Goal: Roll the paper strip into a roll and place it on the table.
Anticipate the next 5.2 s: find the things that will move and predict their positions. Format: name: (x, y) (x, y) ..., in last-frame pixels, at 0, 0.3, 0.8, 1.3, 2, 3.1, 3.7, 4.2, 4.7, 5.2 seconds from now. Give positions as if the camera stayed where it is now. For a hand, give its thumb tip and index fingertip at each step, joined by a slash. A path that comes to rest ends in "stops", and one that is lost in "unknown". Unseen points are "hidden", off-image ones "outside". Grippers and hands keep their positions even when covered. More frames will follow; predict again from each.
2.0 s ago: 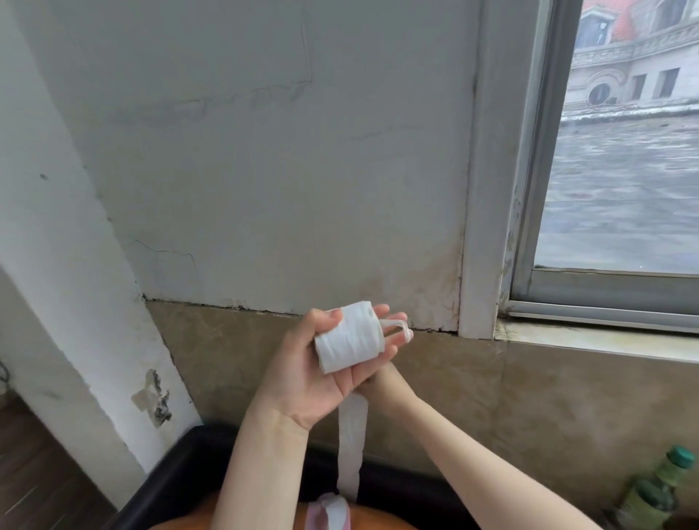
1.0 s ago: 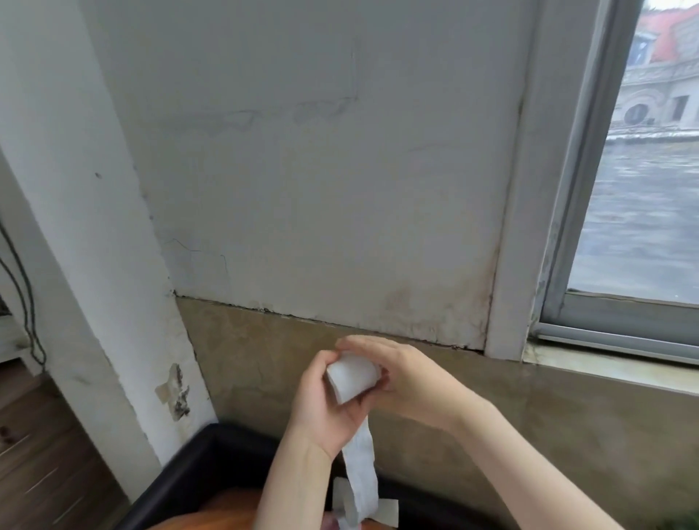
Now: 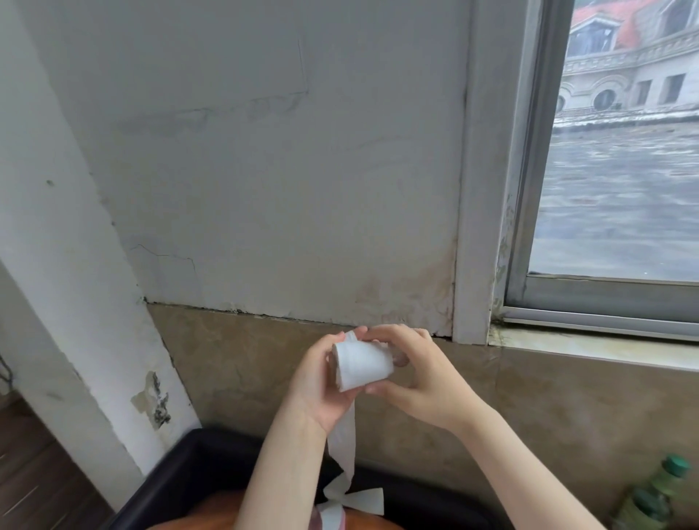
white paper strip roll: (363, 364) (363, 363) (354, 359) (354, 357) (361, 362) (363, 360) (374, 367) (383, 355) (387, 364) (383, 366)
left hand: (346, 332)/(369, 333) (338, 313)/(376, 326) (344, 309)/(380, 321) (339, 315)/(381, 324) (345, 313)/(397, 334) (358, 329)/(385, 330) (366, 313)/(401, 329) (371, 325)/(407, 325) (403, 347)/(415, 334) (381, 348)/(411, 347)
right hand: (363, 383)/(356, 338) (366, 359)/(354, 340) (360, 347)/(347, 328) (368, 337)/(348, 322) (380, 364)/(355, 334) (365, 381)/(352, 330) (379, 356)/(362, 346) (378, 369)/(371, 333) (385, 343)/(389, 335) (383, 368)/(371, 351)

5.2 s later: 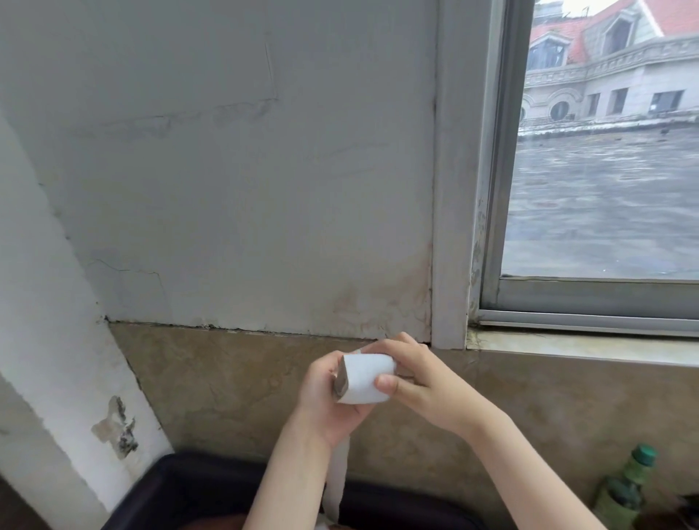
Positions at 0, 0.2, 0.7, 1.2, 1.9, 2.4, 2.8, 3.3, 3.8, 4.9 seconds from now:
white paper strip roll: (364, 378) (372, 369) (365, 371) (355, 361) (355, 347) (360, 353) (348, 351) (361, 355) (357, 366) (361, 365)
left hand: (361, 359)/(391, 357) (380, 364)/(401, 355) (326, 290)/(354, 297) (320, 286)/(345, 304) (347, 314)/(379, 328) (360, 304)/(381, 318) (342, 331)/(357, 329) (352, 338)/(373, 337) (335, 309)/(381, 334) (357, 350)/(382, 349)
right hand: (363, 381)/(350, 364) (378, 358)/(368, 362) (380, 355)/(364, 364) (363, 347)/(358, 346) (363, 340)/(355, 326) (359, 329)/(356, 322) (359, 364)/(342, 321) (360, 361)/(350, 330) (358, 367)/(346, 343) (360, 383)/(358, 347)

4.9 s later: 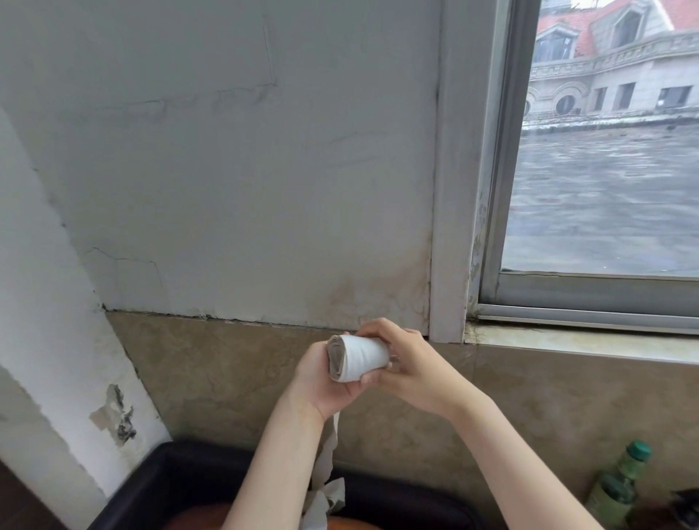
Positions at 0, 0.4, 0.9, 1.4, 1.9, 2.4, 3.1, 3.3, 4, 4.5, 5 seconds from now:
white paper strip roll: (357, 357) (358, 363) (361, 358) (368, 363) (358, 358) (348, 345) (330, 390) (329, 382) (349, 360) (347, 394) (349, 375)
left hand: (353, 342)/(378, 342) (354, 329)/(379, 347) (363, 330)/(385, 335) (321, 295)/(350, 294) (255, 254)/(291, 276) (309, 411)/(356, 457) (305, 343)/(349, 357) (321, 348)/(340, 351) (342, 343)/(356, 340) (321, 340)/(354, 338) (354, 355)/(361, 335)
right hand: (356, 376)/(355, 340) (353, 353)/(359, 357) (356, 348)/(366, 326) (364, 393)/(352, 341) (353, 384)/(350, 333) (338, 367)/(346, 321) (325, 390)/(321, 359) (321, 382)/(317, 340) (359, 379)/(352, 320) (357, 406)/(341, 362) (362, 378)/(369, 318)

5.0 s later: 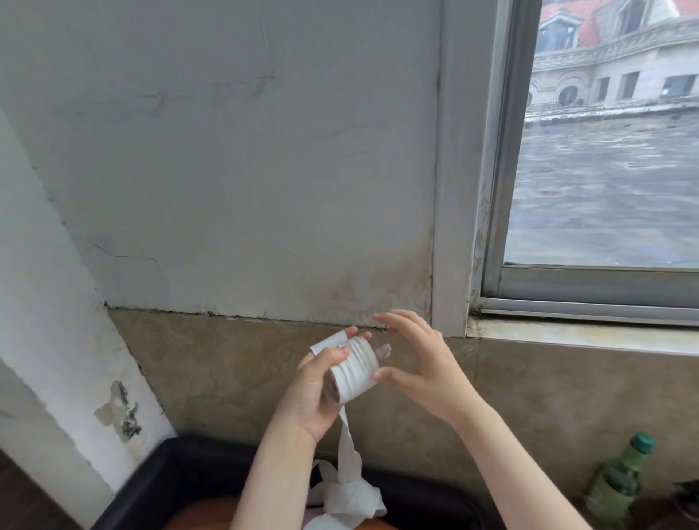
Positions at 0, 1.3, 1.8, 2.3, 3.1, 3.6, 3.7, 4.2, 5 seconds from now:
white paper strip roll: (352, 370) (357, 382) (356, 384) (349, 382) (359, 370) (364, 378) (365, 383) (371, 358) (384, 346)
left hand: (356, 350)/(363, 330) (358, 333)/(384, 340) (333, 323)/(383, 338) (352, 351)/(384, 339) (365, 338)/(383, 342) (349, 330)/(391, 344) (359, 328)/(394, 345) (365, 325)/(376, 329) (364, 337)/(375, 334)
right hand: (365, 373)/(371, 313) (358, 375)/(344, 351) (361, 367)/(347, 351) (370, 405)/(333, 354) (361, 376)/(360, 341) (367, 391)/(358, 351) (371, 382)/(361, 353) (359, 368)/(372, 333) (391, 343)/(385, 317)

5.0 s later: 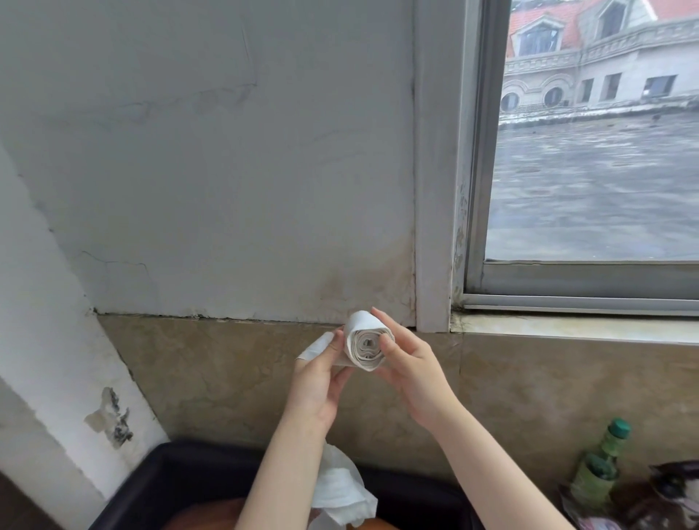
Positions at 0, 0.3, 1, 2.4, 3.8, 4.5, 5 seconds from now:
white paper strip roll: (368, 341) (366, 344) (373, 342) (385, 346) (374, 357) (365, 359) (365, 377)
left hand: (348, 332)/(359, 330) (342, 331)/(351, 332) (350, 333)/(354, 337) (364, 334)/(366, 329) (346, 334)/(350, 338) (352, 333)/(377, 332) (351, 331)/(375, 331)
right hand: (374, 338)/(368, 313) (369, 334)/(361, 312) (387, 327)/(369, 314) (403, 332)/(380, 316) (386, 349)/(369, 329) (365, 378)/(348, 325) (364, 407)/(350, 351)

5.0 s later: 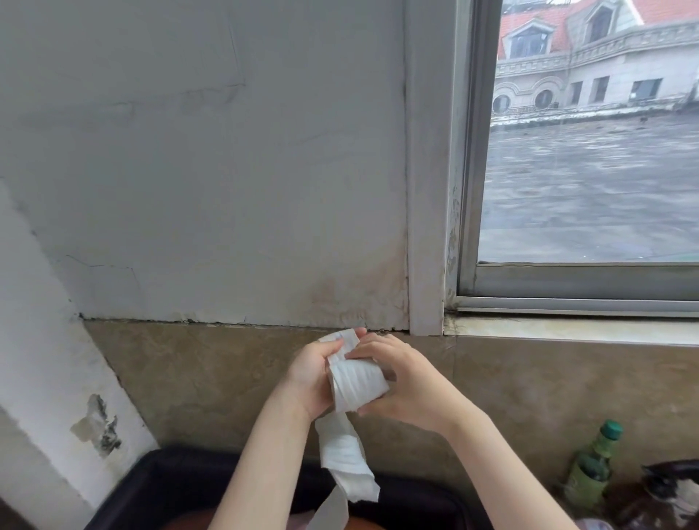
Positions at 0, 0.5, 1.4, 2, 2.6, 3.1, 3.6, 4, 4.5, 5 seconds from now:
white paper strip roll: (357, 382) (356, 371) (354, 340) (362, 361) (360, 375) (336, 397) (307, 396) (304, 387) (309, 365) (294, 376)
left hand: (343, 335)/(368, 335) (354, 340)/(369, 344) (329, 317)/(354, 337) (350, 331)/(375, 340) (341, 349)/(358, 355) (188, 259)/(198, 256) (237, 399)/(249, 395) (250, 397)/(235, 376) (249, 400)/(250, 414) (283, 365)/(312, 364)
right hand: (357, 414)/(342, 357) (349, 403)/(342, 338) (360, 357)/(364, 373) (364, 376)/(355, 335) (363, 386)/(349, 351) (338, 399)/(318, 372) (301, 402)/(288, 373) (296, 396)/(284, 368) (295, 378)/(294, 347) (290, 390)/(279, 350)

